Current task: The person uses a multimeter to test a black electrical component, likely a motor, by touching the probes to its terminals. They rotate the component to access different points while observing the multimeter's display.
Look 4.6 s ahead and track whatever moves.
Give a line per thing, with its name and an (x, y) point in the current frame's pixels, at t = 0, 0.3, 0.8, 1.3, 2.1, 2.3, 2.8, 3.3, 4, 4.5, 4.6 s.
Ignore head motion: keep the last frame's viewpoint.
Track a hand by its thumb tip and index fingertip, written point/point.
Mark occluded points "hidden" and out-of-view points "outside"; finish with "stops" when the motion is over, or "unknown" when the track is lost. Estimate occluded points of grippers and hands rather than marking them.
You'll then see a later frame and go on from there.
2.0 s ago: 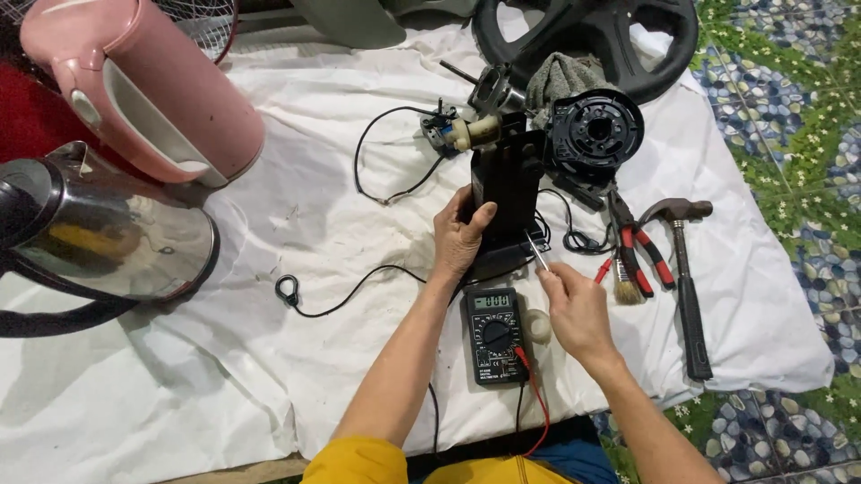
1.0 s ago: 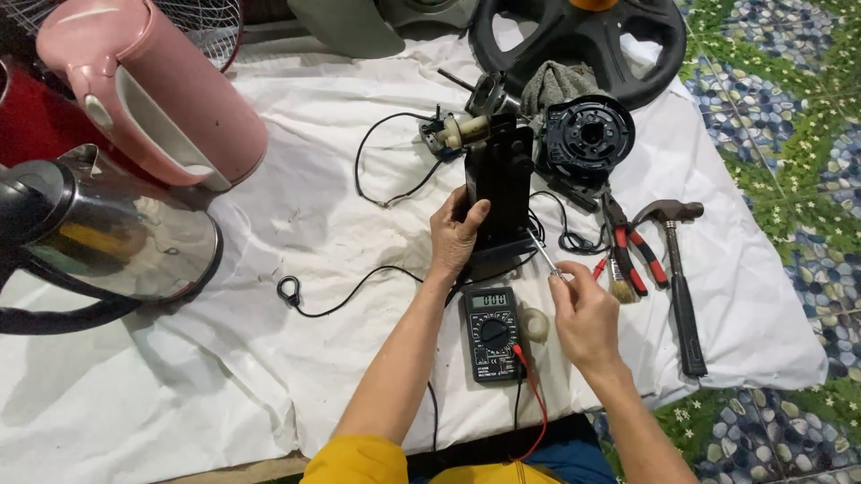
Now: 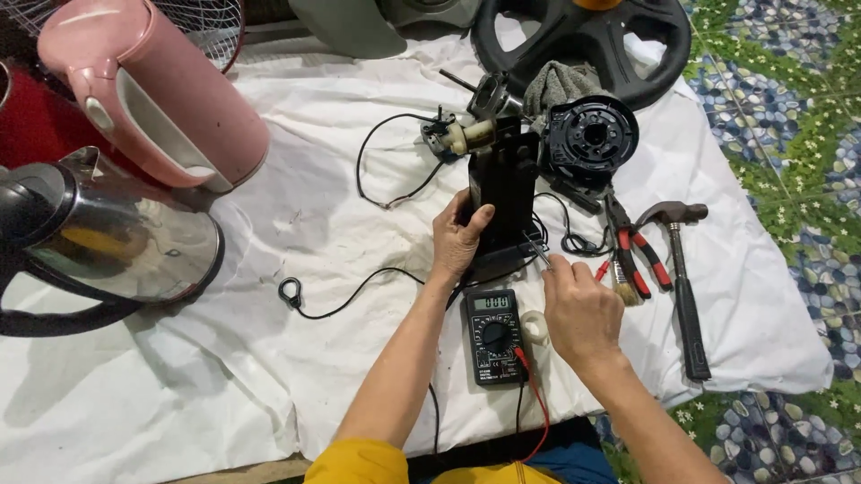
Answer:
black fan mount housing with cream plastic knob: (503, 196) (506, 196) (503, 197) (495, 181) (496, 176) stops
clear-handled tester screwdriver: (548, 265) (552, 269) (545, 272) (561, 258) (541, 204) (541, 203) (542, 204) (541, 205) (540, 203) (568, 246) (569, 268)
left hand: (494, 203)/(486, 192) (495, 204)/(487, 194) (492, 201)/(483, 190) (480, 188)/(475, 176) stops
right hand: (545, 274)/(548, 260) (545, 275)/(548, 269) (536, 283)/(532, 277) (557, 269)/(564, 260) (520, 225)/(530, 213) (517, 221)/(529, 211) (512, 225)/(527, 214) (510, 229)/(527, 216) (515, 226)/(529, 215) (570, 265)/(572, 239) (570, 278)/(563, 266)

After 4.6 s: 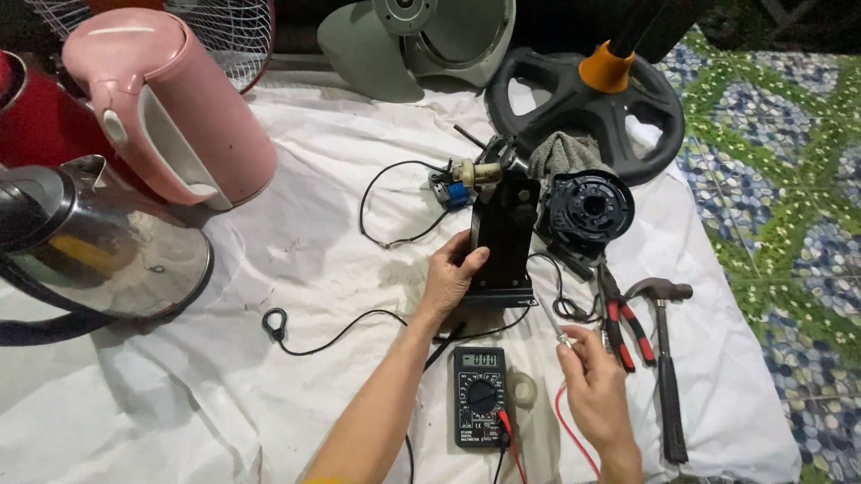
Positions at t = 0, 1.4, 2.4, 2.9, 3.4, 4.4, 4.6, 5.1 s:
black fan mount housing with cream plastic knob: (504, 235) (505, 238) (502, 252) stops
clear-handled tester screwdriver: (562, 336) (546, 324) (546, 341) (544, 336) (543, 334) (533, 334) (530, 347) (514, 339)
left hand: (484, 248)/(485, 233) (491, 256)/(486, 234) (492, 267)/(487, 242) (493, 269)/(488, 242) (494, 270)/(487, 244) (498, 272)/(485, 243) (489, 268)/(483, 241) (485, 257)/(490, 245)
right hand: (563, 347)/(557, 333) (544, 335)/(546, 318) (542, 355)/(545, 335) (543, 348)/(544, 326) (541, 346)/(542, 324) (529, 341)/(527, 331) (530, 357)/(531, 348) (516, 350)/(513, 334)

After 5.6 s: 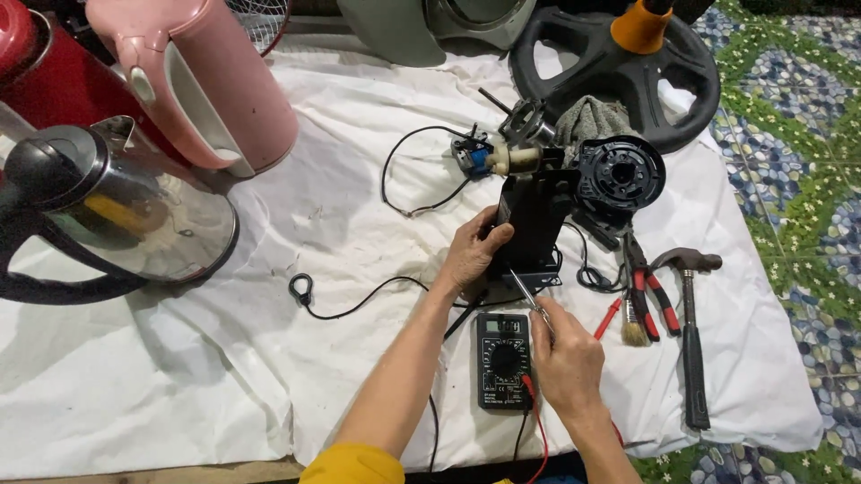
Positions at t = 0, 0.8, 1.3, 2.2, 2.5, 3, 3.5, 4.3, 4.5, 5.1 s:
clear-handled tester screwdriver: (538, 307) (538, 305) (527, 304) (524, 304) (526, 302) (522, 293) (524, 299) (563, 298) stops
right hand: (535, 316)/(537, 299) (537, 313)/(538, 298) (523, 312)/(524, 306) (521, 312)/(515, 307) (521, 307)/(526, 302) (519, 299)/(525, 299) (528, 302)/(507, 304) (558, 306)/(562, 293) (558, 307)/(563, 291) (555, 305)/(551, 296)

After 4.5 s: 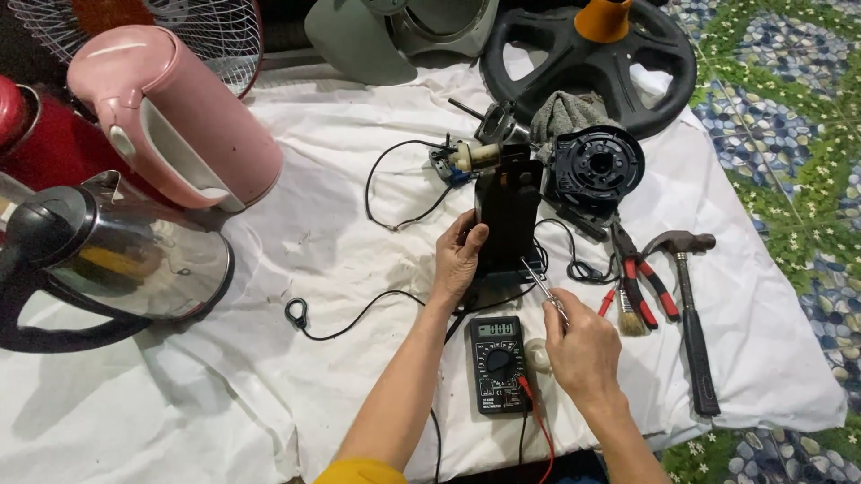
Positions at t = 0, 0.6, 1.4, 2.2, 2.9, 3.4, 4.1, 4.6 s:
clear-handled tester screwdriver: (550, 296) (546, 298) (548, 298) (548, 298) (520, 299) (519, 299) (594, 277) (581, 260)
left hand: (483, 225)/(487, 214) (484, 224)/(484, 212) (486, 226)/(488, 219) (483, 224)/(487, 217) (485, 225)/(487, 216) (486, 225)/(488, 214) (495, 231)/(489, 219) (499, 241)/(492, 222)
right hand: (546, 306)/(551, 289) (543, 304)/(540, 295) (545, 312)/(551, 296) (545, 309)/(549, 292) (519, 311)/(521, 291) (516, 308)/(519, 291) (587, 294)/(592, 283) (573, 254)/(580, 241)

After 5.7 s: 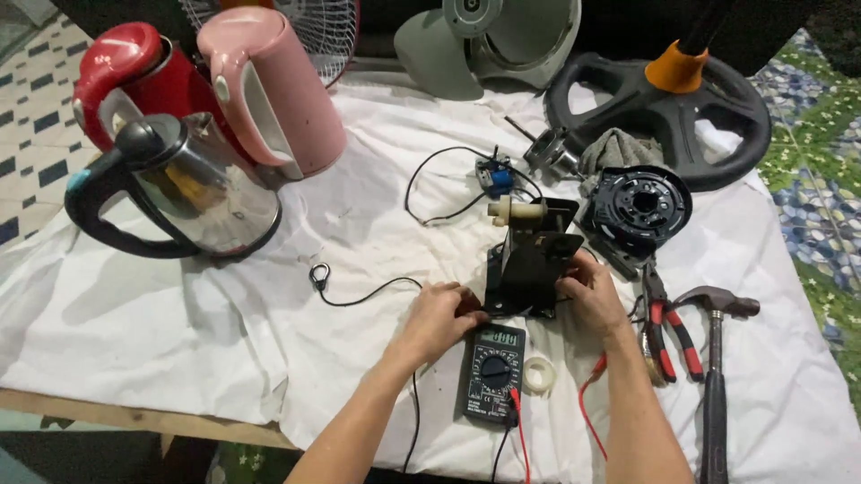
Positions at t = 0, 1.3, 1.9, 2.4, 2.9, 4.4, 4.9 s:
left hand: (486, 318)/(476, 311) (469, 305)/(474, 297) (457, 322)/(464, 309) (527, 281)/(494, 247) (523, 277)/(502, 246) (525, 290)/(502, 227) (517, 293)/(501, 228)
right hand: (558, 284)/(552, 258) (581, 256)/(585, 249) (554, 294)/(554, 253) (528, 294)/(545, 273) (523, 283)/(548, 269) (516, 288)/(535, 283) (517, 299)/(529, 278)

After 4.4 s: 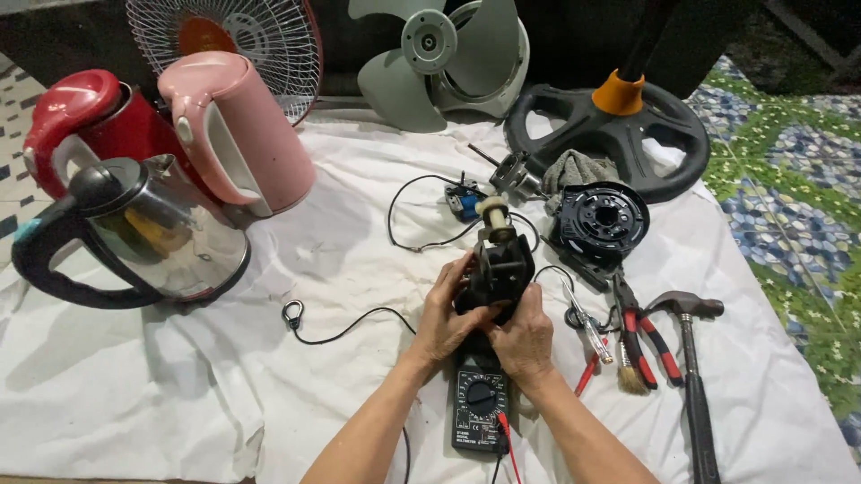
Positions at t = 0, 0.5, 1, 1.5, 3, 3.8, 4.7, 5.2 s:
black pull cord with ring end: (359, 319) (359, 319) (359, 319) (359, 319) (378, 312) (359, 322) stops
left hand: (499, 308)/(471, 247) (492, 311)/(470, 248) (489, 313)/(469, 249) (484, 304)/(465, 249) (382, 330)/(373, 326) (485, 306)/(472, 244) (483, 268)/(481, 255) (481, 269)/(478, 262)
right hand: (490, 307)/(509, 300) (493, 318)/(502, 295) (506, 314)/(505, 296) (479, 306)/(499, 260) (512, 335)/(510, 329) (482, 311)/(499, 268) (542, 265)/(534, 262) (539, 271)/(534, 269)

